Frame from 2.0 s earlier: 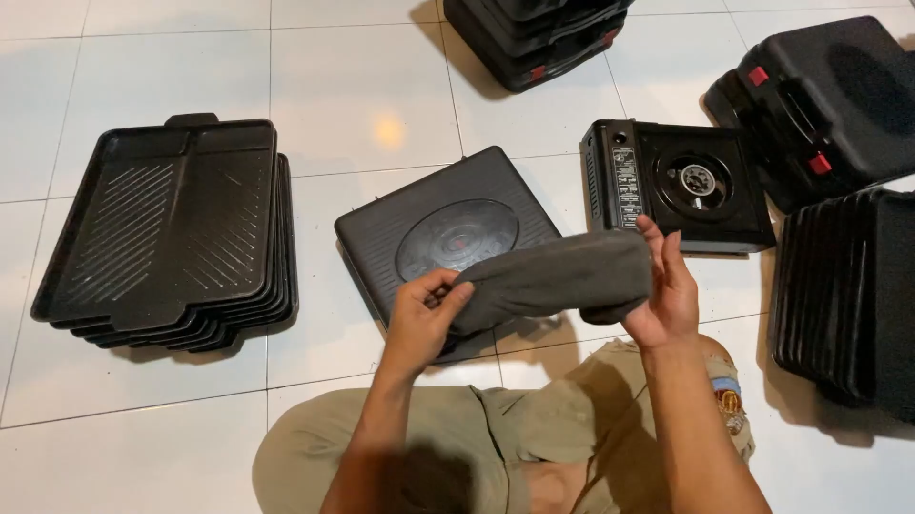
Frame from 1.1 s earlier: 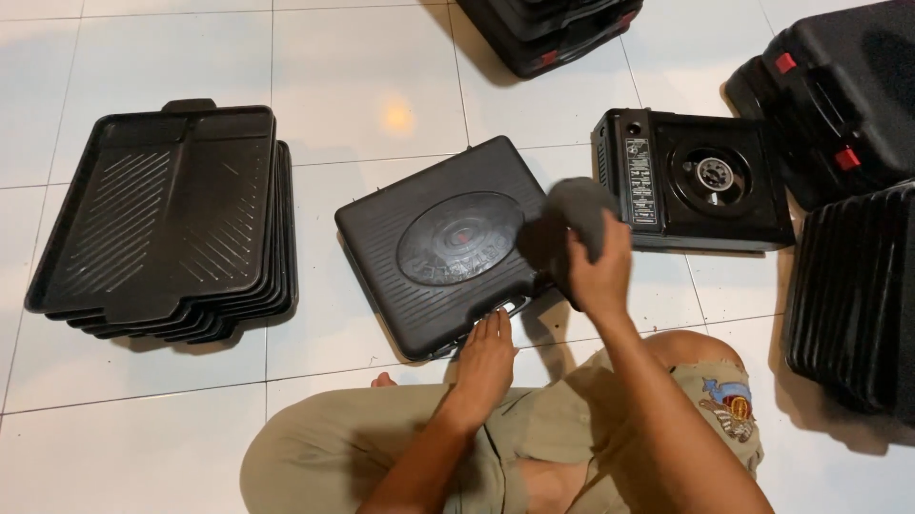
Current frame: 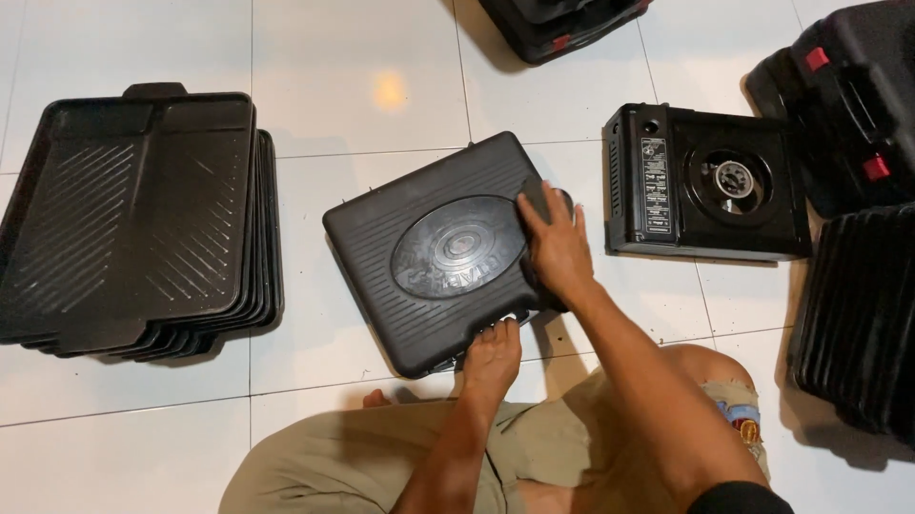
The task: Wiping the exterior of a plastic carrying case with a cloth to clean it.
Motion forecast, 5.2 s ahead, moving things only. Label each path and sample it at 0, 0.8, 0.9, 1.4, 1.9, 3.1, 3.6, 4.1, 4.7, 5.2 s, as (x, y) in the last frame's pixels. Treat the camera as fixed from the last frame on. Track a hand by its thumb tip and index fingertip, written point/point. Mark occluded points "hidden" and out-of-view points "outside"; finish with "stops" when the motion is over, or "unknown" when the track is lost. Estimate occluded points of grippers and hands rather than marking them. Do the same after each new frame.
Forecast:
black plastic carrying case: (452, 251) (454, 254) (454, 251) (479, 255) (471, 250) (482, 237) (498, 246) stops
gray and yellow cloth: (543, 211) (458, 208) (408, 255) (461, 170) (491, 174) (417, 180) (464, 249) (454, 254) (477, 250) (523, 271)
left hand: (508, 337)/(508, 328) (502, 349)/(503, 351) (499, 354)/(498, 356) (505, 357)/(514, 344) (511, 349)/(514, 336) (459, 279)/(428, 251) (417, 274)/(402, 249) (407, 269)/(379, 257) stops
right hand: (537, 235)/(520, 199) (452, 237)/(446, 196) (380, 296)/(367, 254) (448, 190)/(454, 155) (503, 189)/(493, 160) (424, 192)/(409, 168) (459, 277)/(456, 252) (453, 290)/(438, 271) (451, 270)/(443, 248) (515, 300)/(507, 273)

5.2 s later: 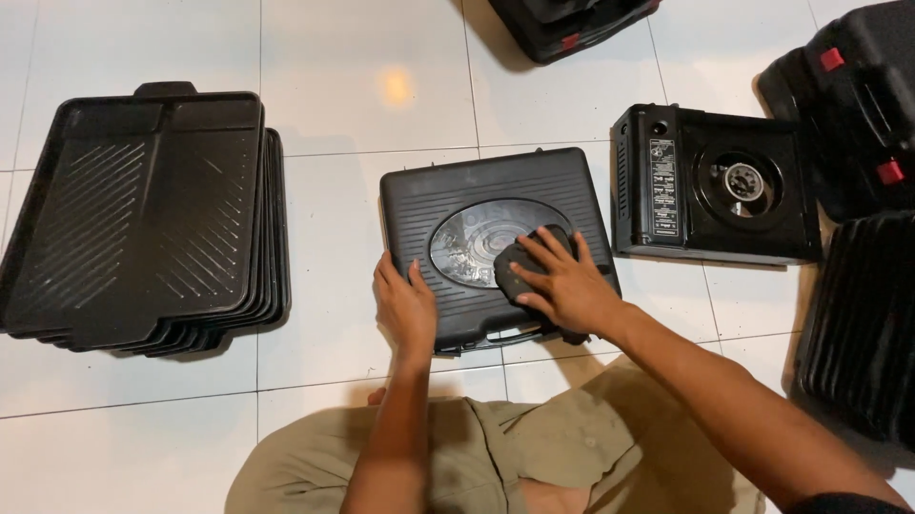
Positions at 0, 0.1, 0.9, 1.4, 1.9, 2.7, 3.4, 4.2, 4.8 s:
black plastic carrying case: (499, 250) (500, 249) (504, 251) (501, 250) (502, 249) (513, 259) (513, 256) (509, 270) (503, 265)
gray and yellow cloth: (529, 271) (506, 274) (511, 301) (566, 296) (540, 287) (563, 282) (528, 302) (575, 307) (580, 315)
left hand: (413, 264)/(389, 254) (414, 264)/(389, 253) (417, 265)/(394, 254) (411, 264)/(391, 254) (412, 265)/(393, 251) (419, 262)/(402, 253) (416, 261)/(402, 249) (487, 381)/(480, 319) (476, 368)/(464, 306)
right hand: (519, 300)/(512, 273) (491, 312)/(482, 284) (465, 328)/(489, 290) (559, 294)/(563, 269) (532, 293)/(541, 266) (547, 284)/(565, 265) (521, 323)/(519, 302) (572, 299)/(575, 284) (579, 304)/(585, 277)

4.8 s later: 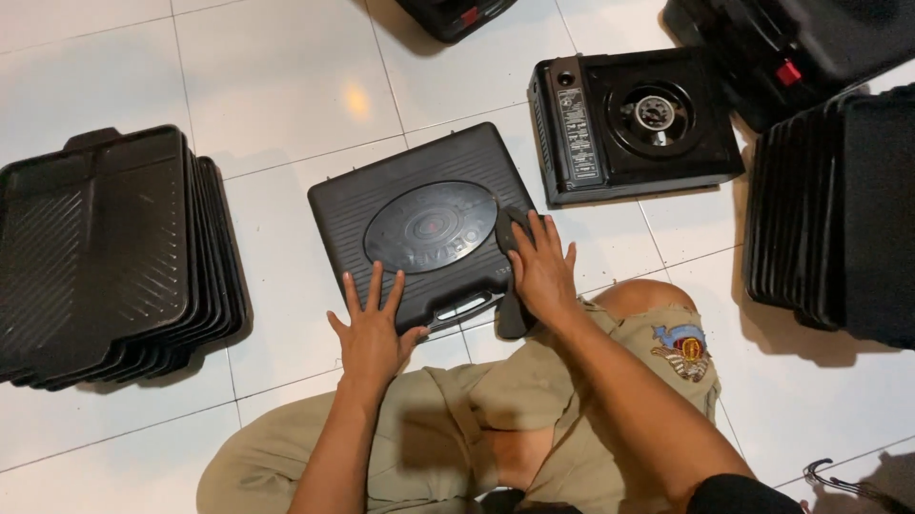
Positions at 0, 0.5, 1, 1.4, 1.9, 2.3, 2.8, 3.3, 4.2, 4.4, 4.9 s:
black plastic carrying case: (430, 231) (428, 230) (424, 228) (419, 229) (415, 239) (394, 254) (392, 240) (404, 275) (413, 272) (412, 272) (423, 276)
gray and yellow cloth: (515, 264) (526, 270) (526, 245) (515, 267) (563, 248) (676, 210) (472, 206) (540, 238) (522, 225) (512, 218) (538, 224)
left hand: (424, 332)/(402, 276) (468, 337)/(469, 304) (470, 310)/(468, 309) (469, 304)/(466, 306) (467, 286)/(457, 279) (446, 256)/(423, 231) (440, 233)/(427, 208) (468, 271)/(440, 232) (471, 288)/(431, 222) (472, 286)/(429, 223) (482, 293)/(438, 233)
right hand: (510, 254)/(513, 228) (532, 216)/(547, 221) (474, 265)/(490, 228) (504, 219)/(526, 207) (547, 217)/(530, 238) (705, 157)/(680, 158) (471, 261)/(454, 184) (532, 180)/(541, 172) (510, 259)/(517, 214) (496, 269)/(501, 223) (526, 264)/(524, 221)

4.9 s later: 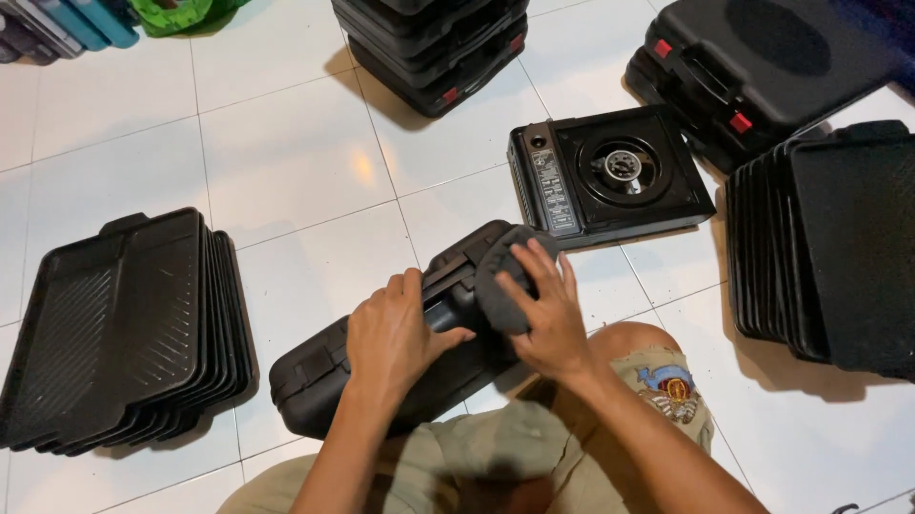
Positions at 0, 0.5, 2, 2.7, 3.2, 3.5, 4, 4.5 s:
black plastic carrying case: (405, 331) (410, 338) (410, 348) (417, 335) (417, 334) (420, 315) (429, 318) (429, 312)
gray and yellow cloth: (509, 277) (524, 278) (524, 331) (526, 240) (489, 298) (487, 289) (485, 295) (509, 269)
left hand: (460, 344)/(417, 291) (467, 347)/(423, 298) (469, 351)/(417, 320) (438, 388)/(377, 301) (370, 413)/(293, 362) (378, 404)/(308, 353) (388, 403)/(315, 354) (388, 399)/(317, 351)
right hand: (502, 315)/(495, 275) (516, 309)/(525, 259) (517, 251)/(498, 271) (478, 271)/(471, 242) (435, 370)/(441, 323) (426, 363)/(448, 303) (428, 345)/(435, 321) (490, 325)/(459, 303)

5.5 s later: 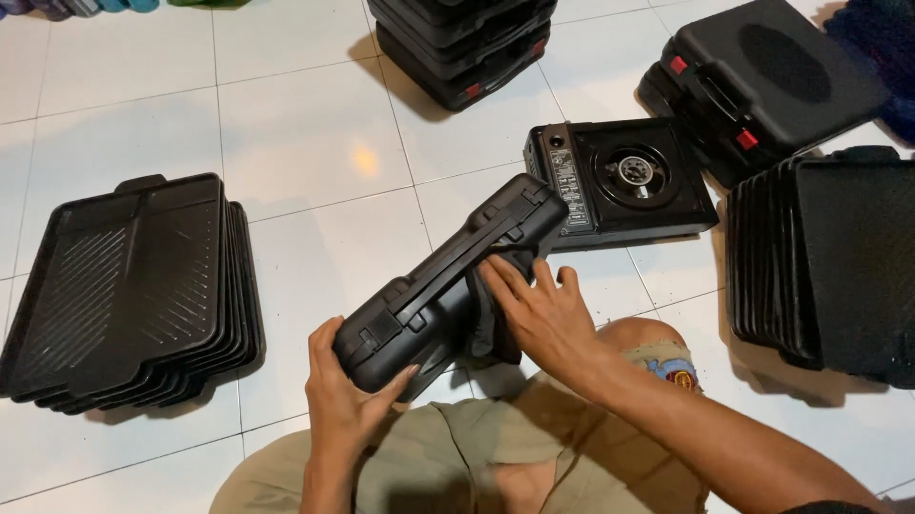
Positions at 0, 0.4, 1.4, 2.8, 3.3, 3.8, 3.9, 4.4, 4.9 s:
black plastic carrying case: (450, 286) (460, 279) (455, 265) (459, 236) (445, 245) (497, 267) (509, 276) (459, 256) (463, 264)
gray and yellow cloth: (497, 303) (491, 287) (510, 339) (448, 321) (511, 263) (561, 224) (581, 219) (545, 256) (517, 267)
left hand: (412, 370)/(341, 318) (425, 362)/(349, 313) (427, 351)/(348, 309) (428, 347)/(369, 310) (547, 420)/(490, 353) (413, 314)/(349, 203) (424, 314)/(381, 217) (423, 325)/(348, 283) (430, 340)/(348, 295)
right hand: (528, 297)/(487, 261) (478, 340)/(474, 282) (558, 284)/(567, 274) (434, 366)/(412, 361) (484, 316)/(518, 245) (587, 272)/(569, 222) (600, 228)/(596, 200) (514, 302)/(486, 268) (486, 286)/(478, 277)

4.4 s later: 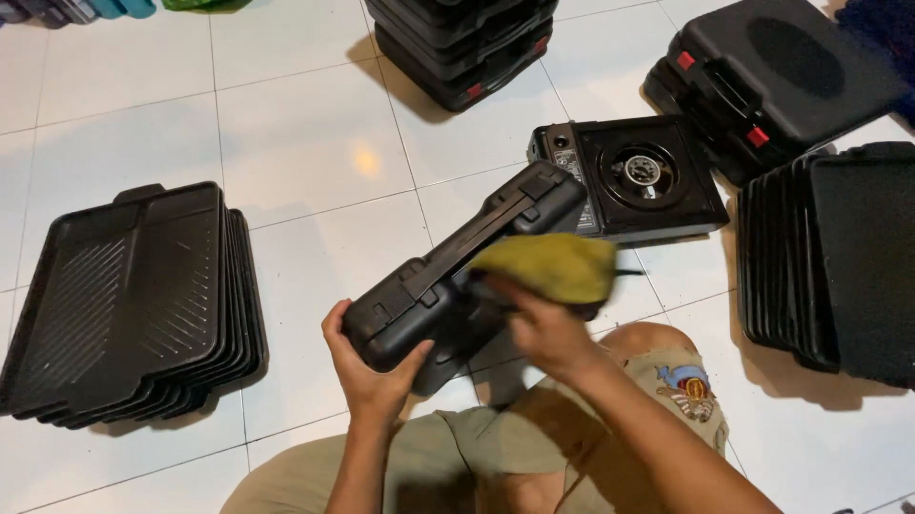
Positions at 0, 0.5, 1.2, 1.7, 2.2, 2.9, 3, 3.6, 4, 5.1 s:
black plastic carrying case: (462, 271) (466, 280) (471, 278) (465, 280) (466, 276) (479, 282) (470, 286) (471, 296) (469, 289) (460, 326)
gray and yellow cloth: (550, 268) (522, 282) (522, 284) (514, 286) (570, 229) (573, 239) (565, 232) (568, 231) (561, 240) (452, 263)
left hand: (427, 343)/(350, 302) (434, 358)/(350, 314) (441, 361)/(357, 319) (432, 365)/(351, 320) (435, 365)/(359, 315) (511, 271)/(486, 250) (508, 272)/(483, 260) (513, 276)/(486, 252) (407, 337)/(432, 263) (378, 387)/(381, 391)
right hand: (519, 315)/(490, 282) (490, 302)/(482, 292) (493, 320)/(478, 315) (500, 327)/(479, 299) (565, 240)/(555, 227) (571, 208)/(595, 191) (545, 239)/(575, 197) (550, 235)/(578, 213) (569, 234)/(554, 257) (431, 314)/(400, 259)

